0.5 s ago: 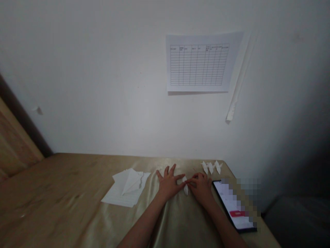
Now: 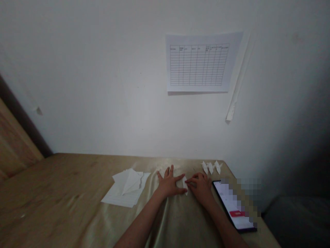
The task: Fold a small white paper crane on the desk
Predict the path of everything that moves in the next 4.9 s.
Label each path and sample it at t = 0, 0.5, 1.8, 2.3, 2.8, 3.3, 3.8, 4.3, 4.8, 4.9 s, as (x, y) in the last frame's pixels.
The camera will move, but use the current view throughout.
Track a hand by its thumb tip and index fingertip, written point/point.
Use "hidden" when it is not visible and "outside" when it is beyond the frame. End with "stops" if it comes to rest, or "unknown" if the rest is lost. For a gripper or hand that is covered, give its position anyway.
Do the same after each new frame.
left hand: (188, 192)/(184, 175) (188, 191)/(184, 174) (186, 189)/(182, 173) (186, 190)/(184, 185) (181, 184)/(183, 181) (181, 185)/(180, 179) (180, 187)/(182, 182) (181, 191)/(182, 185) (182, 187)/(182, 185) (182, 185)/(182, 185)
right hand: (189, 184)/(186, 182) (187, 183)/(187, 182) (193, 185)/(187, 176) (189, 186)/(185, 185) (190, 188)/(184, 189) (189, 185)/(183, 184) (188, 186)/(183, 188) stops

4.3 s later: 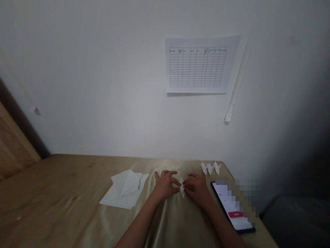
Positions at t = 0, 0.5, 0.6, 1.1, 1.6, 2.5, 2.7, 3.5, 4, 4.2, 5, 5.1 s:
left hand: (180, 192)/(181, 186) (181, 188)/(181, 187) (181, 187)/(181, 187) (180, 184)/(181, 185) (181, 187)/(180, 186) (180, 186)/(180, 184) (180, 185)/(179, 178) (180, 186)/(182, 179) (180, 186)/(183, 174) (181, 186)/(183, 180) (180, 185)/(181, 180) (179, 183)/(181, 175)
right hand: (187, 189)/(183, 188) (186, 187)/(183, 187) (186, 187)/(183, 188) (185, 185)/(184, 187) (185, 184)/(184, 186) (186, 186)/(184, 184) (185, 184)/(184, 185) (185, 186)/(183, 179) (186, 184)/(186, 178) (186, 184)/(186, 181) (186, 183)/(185, 184) (188, 182)/(186, 184)

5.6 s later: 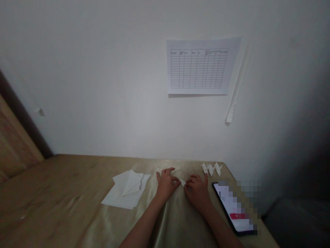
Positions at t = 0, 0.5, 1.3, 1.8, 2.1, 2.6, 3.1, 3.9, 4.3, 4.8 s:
small white paper crane: (183, 183) (184, 189) (185, 190) (184, 186) (183, 184) stops
left hand: (179, 183)/(180, 183) (181, 187)/(180, 179) (183, 193)/(184, 189) (182, 190)/(182, 188) (182, 190)/(182, 188) (183, 189)/(182, 188) (182, 190)/(181, 187) (183, 188)/(183, 185) (182, 189)/(183, 182) (183, 189)/(182, 178)
right hand: (186, 186)/(184, 189) (187, 186)/(184, 186) (189, 188)/(185, 187) (188, 189)/(184, 189) (186, 188)/(184, 188) (186, 187)/(185, 188) (186, 187)/(187, 185) (186, 186)/(185, 186) (185, 186)/(185, 184) (186, 187)/(183, 180)

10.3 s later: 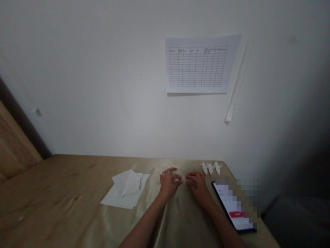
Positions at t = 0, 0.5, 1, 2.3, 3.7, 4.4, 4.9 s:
left hand: (180, 183)/(182, 180) (183, 181)/(183, 180) (182, 182)/(183, 180) (183, 184)/(184, 184) (184, 188)/(185, 181) stops

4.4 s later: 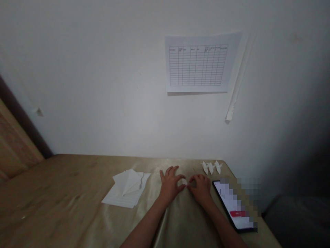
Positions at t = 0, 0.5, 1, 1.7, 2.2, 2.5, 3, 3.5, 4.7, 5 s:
left hand: (184, 187)/(185, 179) (184, 188)/(185, 182) (185, 185)/(186, 175) (184, 185)/(185, 178) (184, 185)/(185, 184) stops
right hand: (190, 185)/(190, 182) (189, 185)/(190, 182) (189, 185)/(188, 180) (190, 182)/(188, 179) (190, 182)/(186, 182) (190, 184)/(186, 185) stops

